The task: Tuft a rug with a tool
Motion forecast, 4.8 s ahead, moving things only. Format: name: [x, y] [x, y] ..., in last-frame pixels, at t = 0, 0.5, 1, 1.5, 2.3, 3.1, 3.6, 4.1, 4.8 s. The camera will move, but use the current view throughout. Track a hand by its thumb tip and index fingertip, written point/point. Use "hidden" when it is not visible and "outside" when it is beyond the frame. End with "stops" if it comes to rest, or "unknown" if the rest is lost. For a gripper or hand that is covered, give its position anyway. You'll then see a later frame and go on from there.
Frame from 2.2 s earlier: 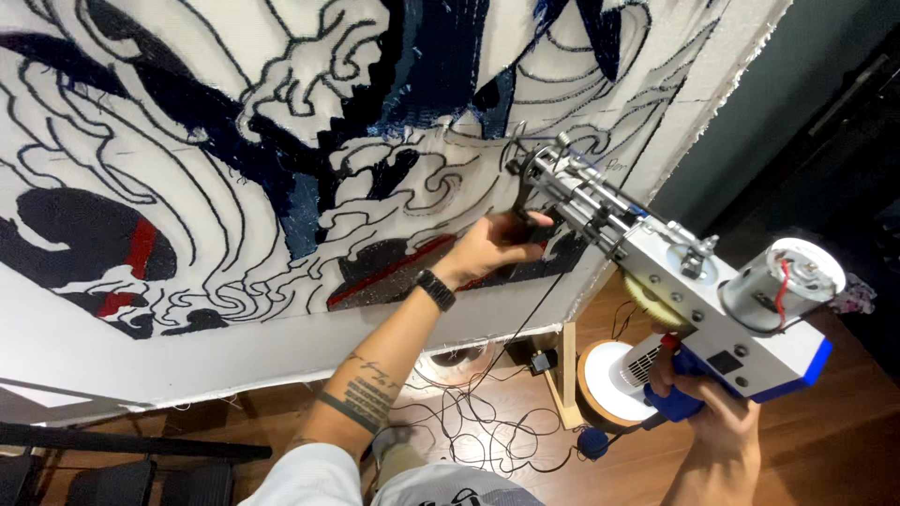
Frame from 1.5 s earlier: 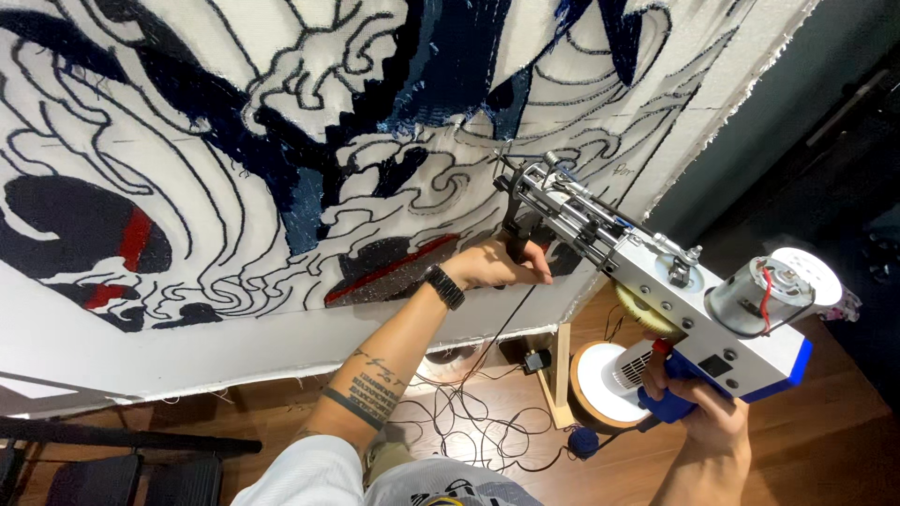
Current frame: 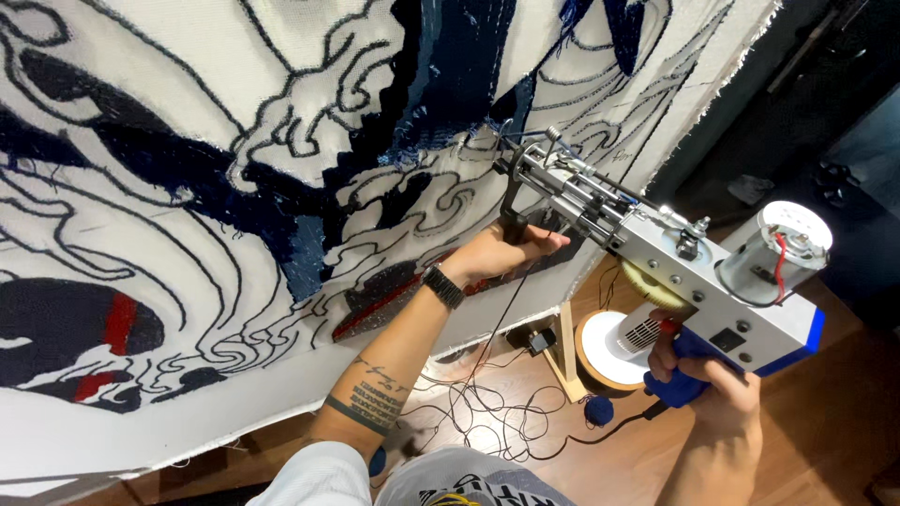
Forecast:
silver and blue tufting gun: [675, 267] [668, 263] [653, 263] [621, 253] [585, 240] [575, 223] [623, 271] [654, 269] [634, 257]
left hand: [557, 243]/[568, 243] [551, 241]/[563, 236] [534, 235]/[538, 225] [498, 238]/[497, 244] [462, 241]/[475, 251] [450, 236]/[467, 248] [497, 243]/[490, 267] [504, 204]/[471, 229] [493, 198]/[460, 225]
right hand: [687, 361]/[670, 313] [683, 358]/[662, 312] [671, 353]/[652, 305] [644, 337]/[632, 292] [611, 303]/[592, 274] [611, 321]/[591, 276] [637, 342]/[625, 316] [639, 343]/[635, 321] [615, 326]/[613, 319]

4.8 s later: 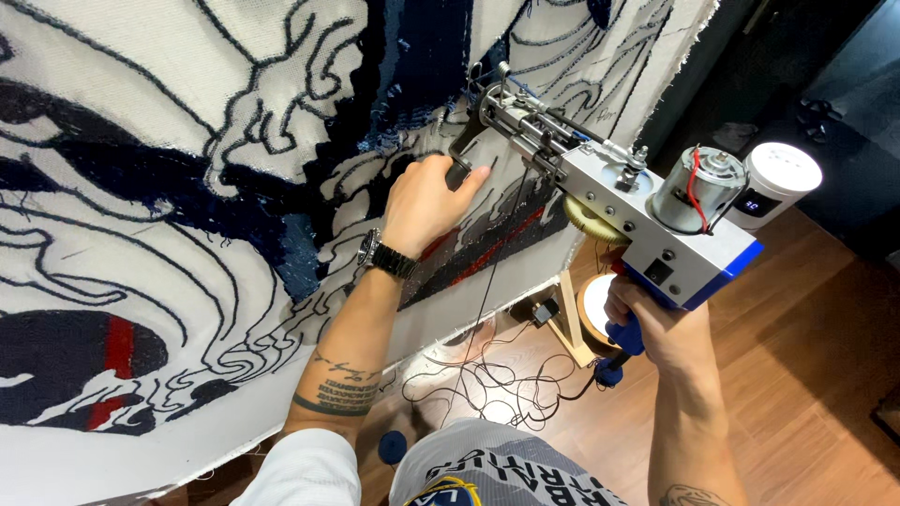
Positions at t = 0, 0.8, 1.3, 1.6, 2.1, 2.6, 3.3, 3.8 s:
silver and blue tufting gun: [626, 205] [569, 200] [555, 192] [551, 193] [553, 216] [550, 233] [547, 228] [559, 196]
left hand: [477, 166]/[447, 198] [417, 138]/[412, 147] [403, 122]/[404, 119] [405, 119]/[407, 109] [431, 156]/[422, 153] [438, 160]/[423, 163] [442, 149]/[409, 174] [422, 137]/[412, 139]
right hand: [614, 277]/[611, 271] [534, 270]/[535, 270] [532, 270]/[532, 263] [528, 275]/[524, 277] [551, 302]/[550, 300] [539, 313]/[574, 289] [548, 314]/[563, 283] [539, 284]/[540, 295]

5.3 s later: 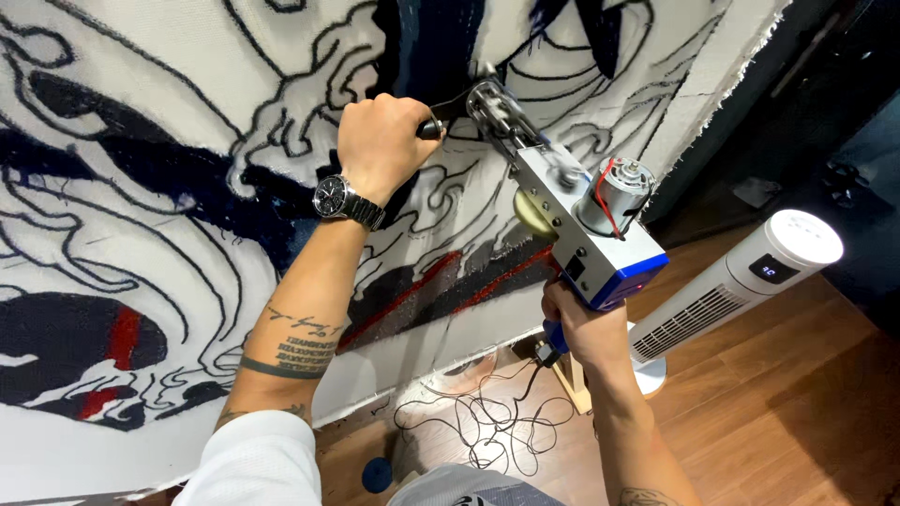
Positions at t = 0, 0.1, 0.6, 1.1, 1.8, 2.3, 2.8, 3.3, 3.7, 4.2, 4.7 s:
silver and blue tufting gun: [565, 204] [567, 201] [577, 185] [583, 174] [595, 151] [601, 130] [614, 132] [682, 172] [710, 210] [699, 242] [664, 239]
left hand: [424, 135]/[414, 139] [425, 125]/[416, 133] [451, 113]/[426, 112] [442, 96]/[421, 112] [448, 70]/[426, 82] [457, 49]/[427, 62] [473, 60]/[441, 75] [559, 159]/[569, 150] [563, 196]/[598, 188] [571, 250]/[573, 248] [552, 257]/[550, 258]
right hand: [548, 287]/[546, 309] [553, 288]/[555, 270] [562, 278]/[559, 252] [569, 272]/[563, 256] [578, 254]/[564, 229] [585, 235]/[575, 220] [591, 235]/[586, 194] [660, 279]/[661, 294] [690, 320]/[693, 290] [695, 352]/[688, 318] [659, 347]/[655, 311]

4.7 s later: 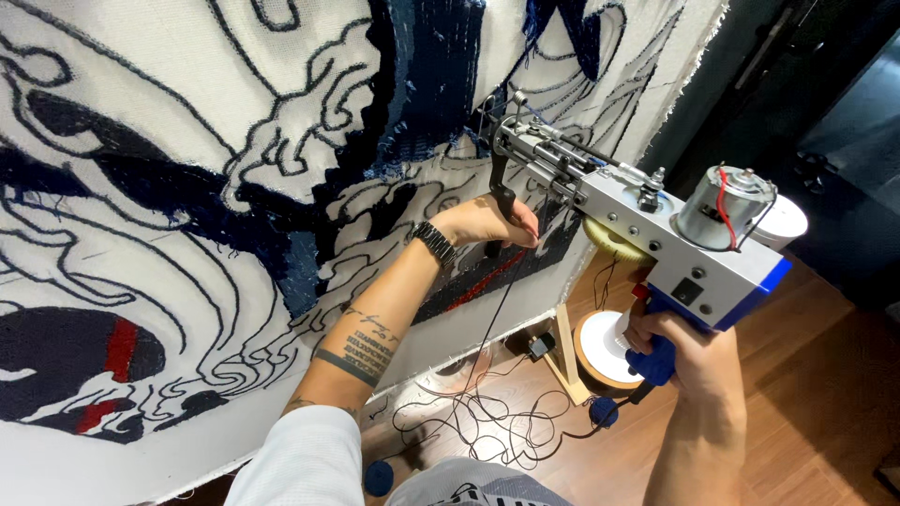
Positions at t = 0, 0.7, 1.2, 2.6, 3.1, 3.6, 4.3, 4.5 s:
silver and blue tufting gun: [640, 221] [604, 204] [562, 201] [563, 171] [570, 159] [581, 139] [588, 111] [596, 111]
left hand: [536, 244]/[535, 245] [533, 234]/[536, 212] [453, 161]/[428, 174] [437, 117]/[419, 130] [442, 99]/[420, 111] [447, 77]/[424, 85] [446, 49]/[421, 48] [452, 47]/[426, 52]
right hand: [639, 321]/[634, 287] [600, 291]/[602, 284] [559, 287]/[561, 300] [559, 261]/[556, 237] [561, 252]/[557, 228] [572, 236]/[565, 215] [578, 213]/[573, 193] [583, 212]/[582, 201]

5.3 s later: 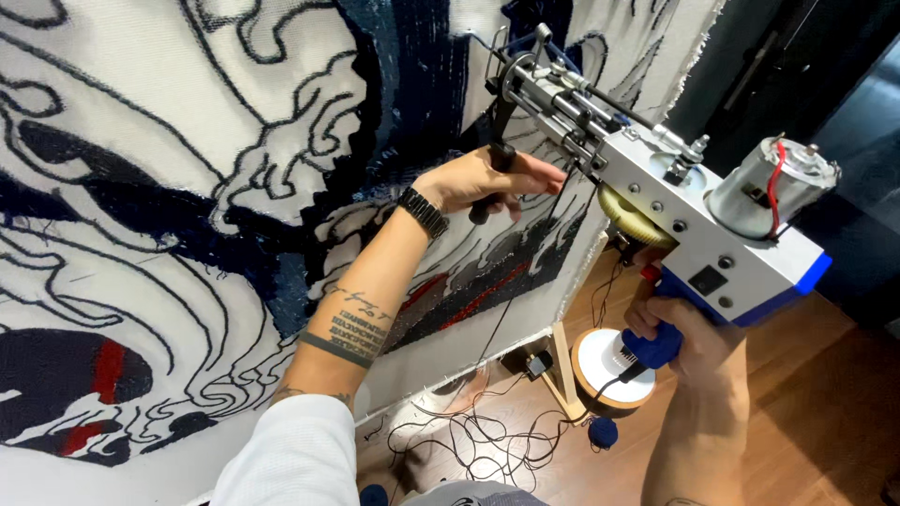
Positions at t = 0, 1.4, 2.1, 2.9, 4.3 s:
silver and blue tufting gun: [661, 193] [649, 238] [617, 238] [570, 212] [563, 189]
left hand: [541, 186]/[561, 179] [534, 254]/[535, 255] [532, 251]/[544, 248] [456, 181]/[432, 204] [437, 144]/[414, 174]
right hand: [651, 302]/[649, 273] [653, 338]/[645, 298] [621, 334]/[613, 297] [564, 298]/[562, 294] [550, 279]/[542, 271]

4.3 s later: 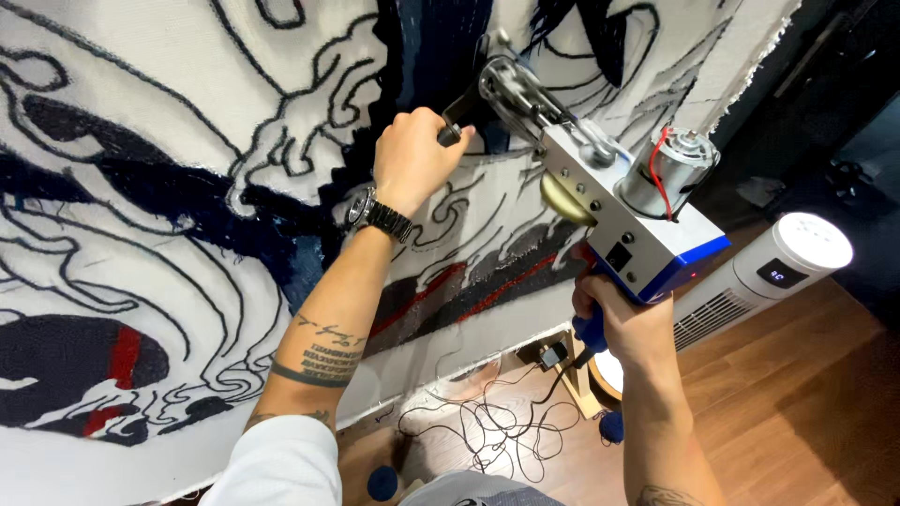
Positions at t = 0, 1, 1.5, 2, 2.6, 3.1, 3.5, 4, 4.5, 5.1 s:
silver and blue tufting gun: [598, 180] [620, 146] [638, 127] [695, 169] [704, 241] [676, 240] [656, 231] [607, 209] [596, 199] [604, 183]
left hand: [462, 129]/[437, 160] [482, 85]/[434, 111] [493, 65]/[440, 87] [554, 168]/[577, 147] [576, 230]/[574, 231] [562, 244]/[560, 238] [557, 241]/[555, 240] [500, 191]/[486, 207] [466, 159]/[443, 186] [466, 140]/[442, 167]
right hand: [581, 277]/[573, 268] [599, 254]/[603, 223] [609, 241]/[616, 214] [680, 293]/[664, 250] [702, 349]/[684, 314] [675, 350]/[662, 312] [657, 340]/[645, 301] [604, 306]/[602, 294] [585, 290]/[578, 276] [589, 279]/[582, 259]

